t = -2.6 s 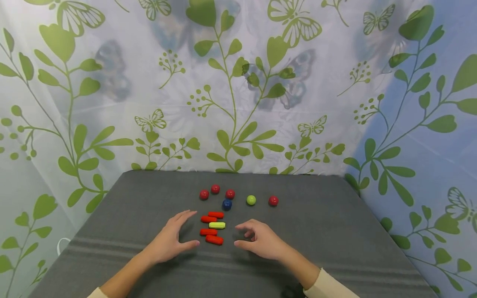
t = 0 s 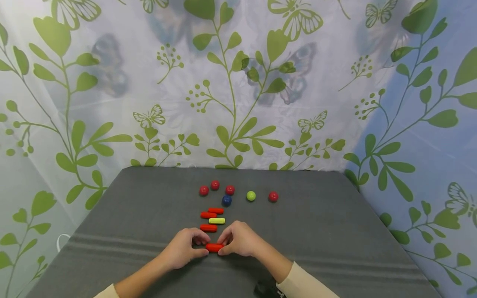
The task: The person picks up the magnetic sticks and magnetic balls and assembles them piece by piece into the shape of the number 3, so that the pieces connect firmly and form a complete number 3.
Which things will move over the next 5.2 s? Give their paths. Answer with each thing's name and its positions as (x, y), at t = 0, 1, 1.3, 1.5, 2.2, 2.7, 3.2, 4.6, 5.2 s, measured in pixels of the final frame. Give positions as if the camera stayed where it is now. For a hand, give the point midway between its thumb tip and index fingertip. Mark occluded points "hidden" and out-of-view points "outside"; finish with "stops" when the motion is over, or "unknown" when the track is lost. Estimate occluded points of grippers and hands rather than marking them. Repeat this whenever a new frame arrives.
red magnetic stick: (214, 248) (216, 251) (217, 252) (218, 253) (223, 256) (224, 258) (230, 260) (239, 269) (239, 268)
left hand: (213, 249) (216, 254) (217, 256) (218, 258) (222, 260) (224, 262) (229, 264) (238, 272) (238, 271)
right hand: (221, 252) (232, 244) (239, 235) (247, 226) (274, 198) (277, 193) (276, 194) (275, 196) (278, 198)

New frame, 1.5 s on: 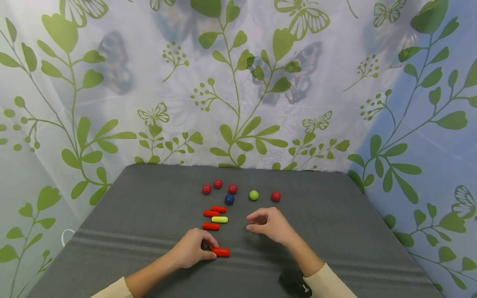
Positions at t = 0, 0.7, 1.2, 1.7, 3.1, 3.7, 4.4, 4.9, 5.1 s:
red magnetic stick: (221, 252) (225, 255) (227, 257) (232, 259) (242, 268) stops
red magnetic ball: (276, 196) (276, 196) (276, 197) (276, 197) (277, 196) (279, 197) (277, 205) (275, 222) (272, 232)
left hand: (221, 256) (225, 259) (226, 261) (232, 263) (241, 271) stops
right hand: (250, 225) (278, 198) (280, 193) (279, 193) (278, 196) (281, 197) (280, 206) (278, 223) (276, 234)

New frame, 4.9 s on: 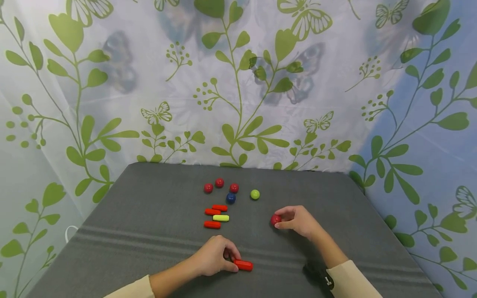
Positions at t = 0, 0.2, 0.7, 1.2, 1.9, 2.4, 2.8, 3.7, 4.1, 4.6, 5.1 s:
red magnetic ball: (276, 220) (274, 231) (268, 255) (263, 267) stops
left hand: (242, 268) (242, 268) (242, 267) (244, 268) (241, 262) (224, 216) (213, 191) (212, 187) (212, 187) (212, 188) (212, 194)
right hand: (279, 222) (277, 232) (272, 258) (264, 268) stops

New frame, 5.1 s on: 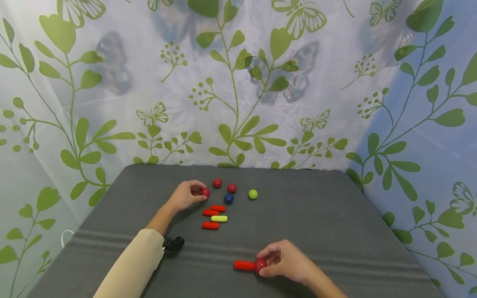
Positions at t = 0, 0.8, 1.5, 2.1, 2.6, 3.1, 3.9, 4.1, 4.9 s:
red magnetic ball: (205, 192) (222, 226) (224, 256) (228, 262) stops
left hand: (209, 194) (227, 229) (230, 260) (234, 265) (244, 266) stops
right hand: (263, 267) (263, 267) (262, 267) (262, 267) (262, 267) (262, 265) (266, 238) (266, 228) (258, 203)

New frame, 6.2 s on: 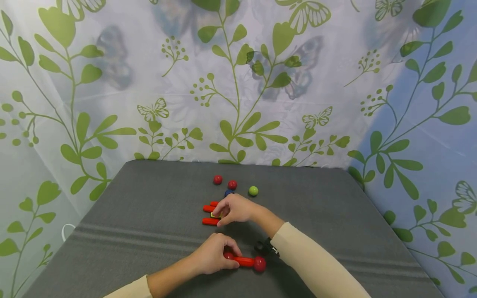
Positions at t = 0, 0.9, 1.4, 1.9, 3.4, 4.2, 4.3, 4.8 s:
red magnetic stick: (210, 221) (210, 222) (210, 224) (218, 225) (254, 226) (261, 237) (261, 238) (262, 240)
left hand: (243, 264) (243, 265) (243, 264) (243, 264) (253, 265) stops
right hand: (219, 222) (213, 224) (214, 226) (221, 226) (257, 224) (265, 234) (264, 236) (265, 240)

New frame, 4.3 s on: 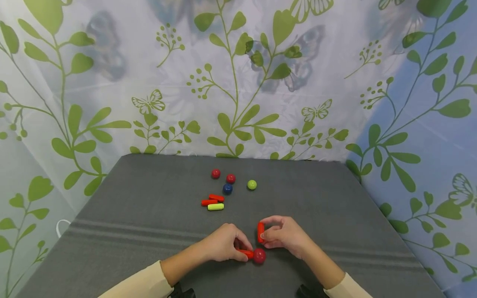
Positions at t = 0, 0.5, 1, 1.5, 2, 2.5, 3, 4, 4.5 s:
right hand: (264, 230) (265, 234) (263, 237) (262, 238) (263, 237) (263, 236) (267, 221) (264, 197) (262, 191)

